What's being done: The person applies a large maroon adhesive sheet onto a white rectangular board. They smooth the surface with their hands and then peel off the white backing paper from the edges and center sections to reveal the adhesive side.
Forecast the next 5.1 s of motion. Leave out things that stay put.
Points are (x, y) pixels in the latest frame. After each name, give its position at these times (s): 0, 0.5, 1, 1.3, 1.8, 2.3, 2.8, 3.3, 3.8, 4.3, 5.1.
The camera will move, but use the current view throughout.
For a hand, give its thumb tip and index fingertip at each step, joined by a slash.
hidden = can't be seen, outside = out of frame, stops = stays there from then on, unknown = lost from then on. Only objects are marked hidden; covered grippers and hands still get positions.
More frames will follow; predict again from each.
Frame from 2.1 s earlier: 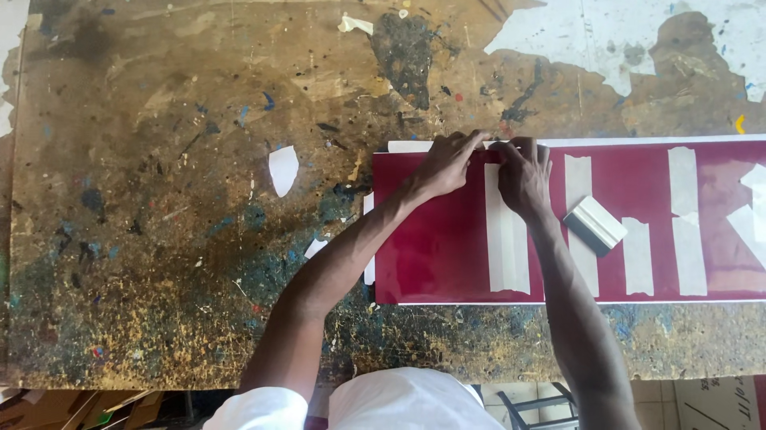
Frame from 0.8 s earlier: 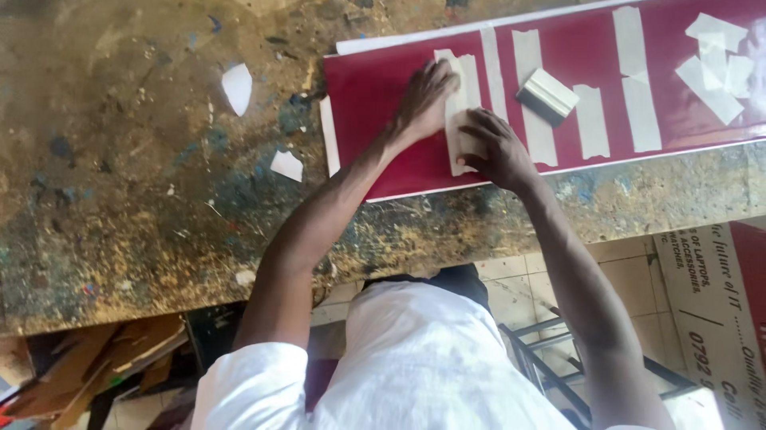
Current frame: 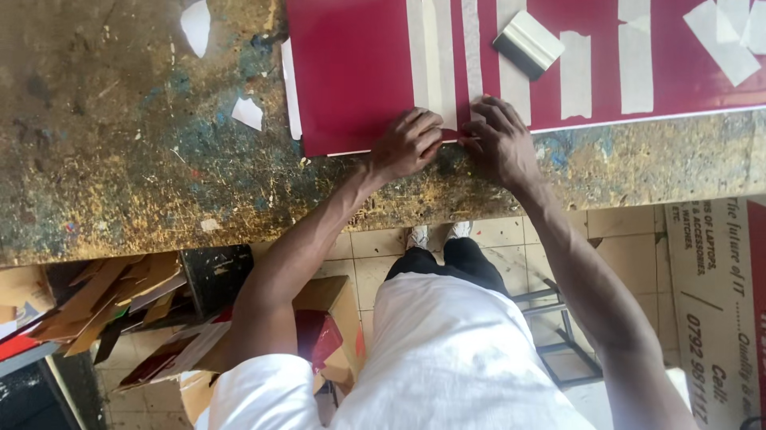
large maroon adhesive sheet: (521, 66) (521, 66) (521, 66) (521, 66) (521, 66) (521, 66) (521, 66) (521, 66) (521, 66) (465, 58) (453, 59)
left hand: (438, 141)/(434, 139) (437, 144)/(438, 140) (439, 146)/(436, 143) (394, 148)/(397, 145) (305, 162)/(297, 153) (300, 157)/(296, 153) (301, 158)/(301, 156) (278, 149)/(284, 141) (286, 160)/(292, 143) (295, 161)/(298, 146) (304, 155)/(308, 143)
right hand: (458, 137)/(465, 127) (454, 141)/(460, 134) (458, 140)/(466, 134) (457, 143)/(466, 134) (386, 163)/(390, 148) (367, 154)/(370, 143) (364, 150)/(369, 142) (304, 162)/(308, 150) (319, 152)/(320, 149) (315, 148)/(319, 148) (312, 150)/(314, 147)

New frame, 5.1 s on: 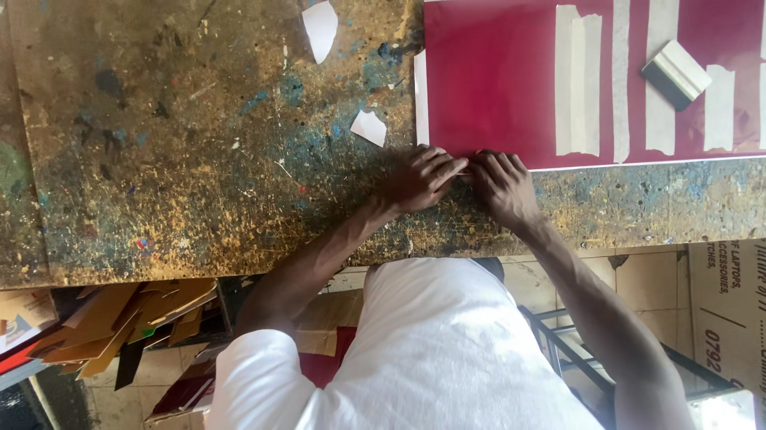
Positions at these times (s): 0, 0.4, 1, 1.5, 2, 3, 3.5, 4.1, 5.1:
left hand: (452, 175)/(465, 164) (451, 175)/(463, 162) (427, 182)/(445, 172) (432, 179)/(438, 175) (428, 175)/(435, 175) (416, 157)/(425, 145) (423, 65)/(417, 37) (448, 42)/outside (455, 43)/outside
right hand: (470, 172)/(472, 169) (470, 173)/(469, 172) (471, 173)/(469, 170) (471, 177)/(466, 171) (469, 176)/(465, 172) (467, 176)/(466, 173) (468, 176)/(466, 172) (477, 47)/(481, 14) (460, 15)/outside

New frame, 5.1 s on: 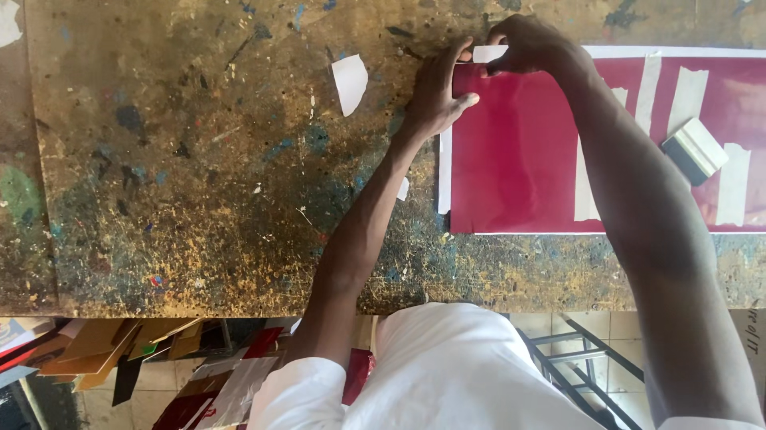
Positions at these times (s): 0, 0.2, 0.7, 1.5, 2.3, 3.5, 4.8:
large maroon adhesive sheet: (622, 143) (620, 144) (621, 142) (622, 141) (636, 150) (644, 155) (648, 164)
left hand: (477, 99)/(468, 43) (477, 99)/(469, 42) (472, 99)/(468, 43) (468, 143)/(469, 119) (470, 190)/(448, 198) (481, 194)/(452, 206) (486, 208)/(487, 200)
right hand: (483, 74)/(488, 55) (479, 80)/(477, 58) (479, 76)/(486, 60) (513, 70)/(513, 60) (494, 227)/(503, 208) (503, 223)/(503, 214) (506, 227)/(505, 219)

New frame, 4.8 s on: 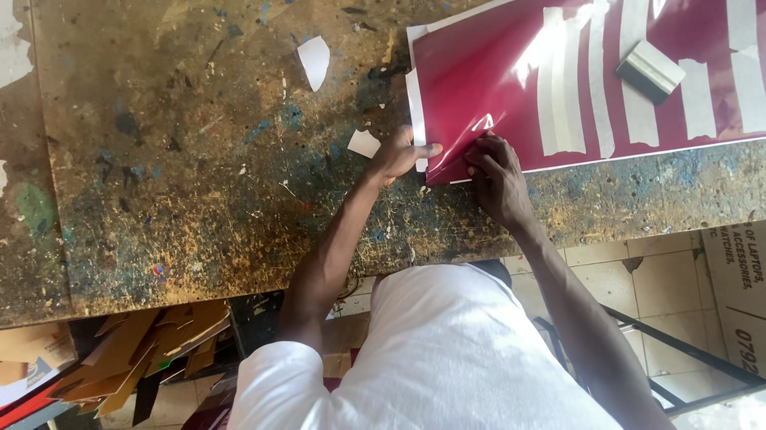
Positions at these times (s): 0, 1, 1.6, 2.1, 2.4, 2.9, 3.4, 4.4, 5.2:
large maroon adhesive sheet: (586, 81) (592, 84) (595, 88) (588, 90) (582, 93) (593, 97) (582, 102) (566, 108) (563, 109)
left hand: (445, 149)/(445, 143) (433, 152)/(423, 162) (436, 157)/(435, 159) (444, 139)/(441, 140) (445, 133)/(443, 127) (441, 130)/(438, 120) (442, 161)/(427, 126) (429, 165)/(413, 137) (426, 170)/(410, 135)
right hand: (468, 166)/(466, 158) (462, 170)/(474, 167) (462, 171)/(475, 167) (462, 193)/(465, 187) (437, 204)/(432, 188) (445, 213)/(432, 194) (468, 174)/(467, 168) (459, 185)/(448, 175) (459, 184)/(448, 181)

